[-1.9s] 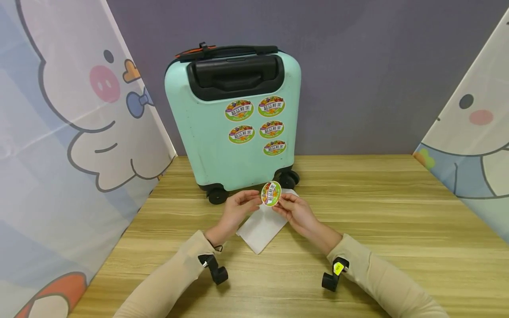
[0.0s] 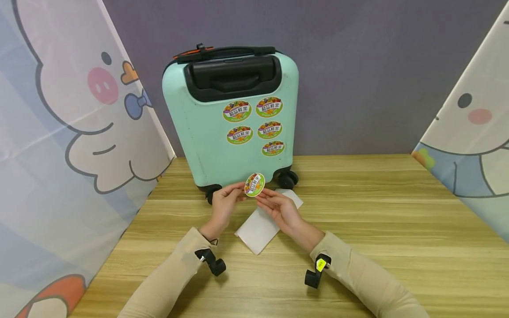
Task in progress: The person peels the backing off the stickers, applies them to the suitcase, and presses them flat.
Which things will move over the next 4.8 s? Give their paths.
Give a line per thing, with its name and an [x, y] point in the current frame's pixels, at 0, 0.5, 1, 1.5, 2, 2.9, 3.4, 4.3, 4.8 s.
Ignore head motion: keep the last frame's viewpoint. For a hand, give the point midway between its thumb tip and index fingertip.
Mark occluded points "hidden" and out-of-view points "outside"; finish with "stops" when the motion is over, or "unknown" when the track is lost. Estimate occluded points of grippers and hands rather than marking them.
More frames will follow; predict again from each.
oval fruit label sticker: [254, 185] [251, 181] [249, 175] [248, 169] [247, 165] [247, 159] [247, 157] stops
left hand: [242, 187] [236, 183] [234, 177] [232, 170] [231, 165] [231, 158] stops
right hand: [265, 196] [260, 193] [257, 187] [255, 181] [253, 177] [251, 172] stops

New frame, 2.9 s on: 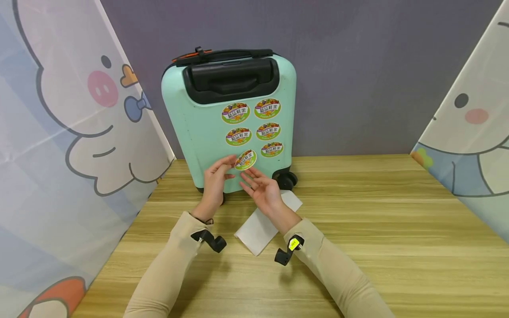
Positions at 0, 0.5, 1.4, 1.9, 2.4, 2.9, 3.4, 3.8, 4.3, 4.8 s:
right hand: [250, 173] [248, 171] [246, 170] [247, 171] [252, 166] [252, 158] [251, 157] [255, 155] [261, 156] [263, 158]

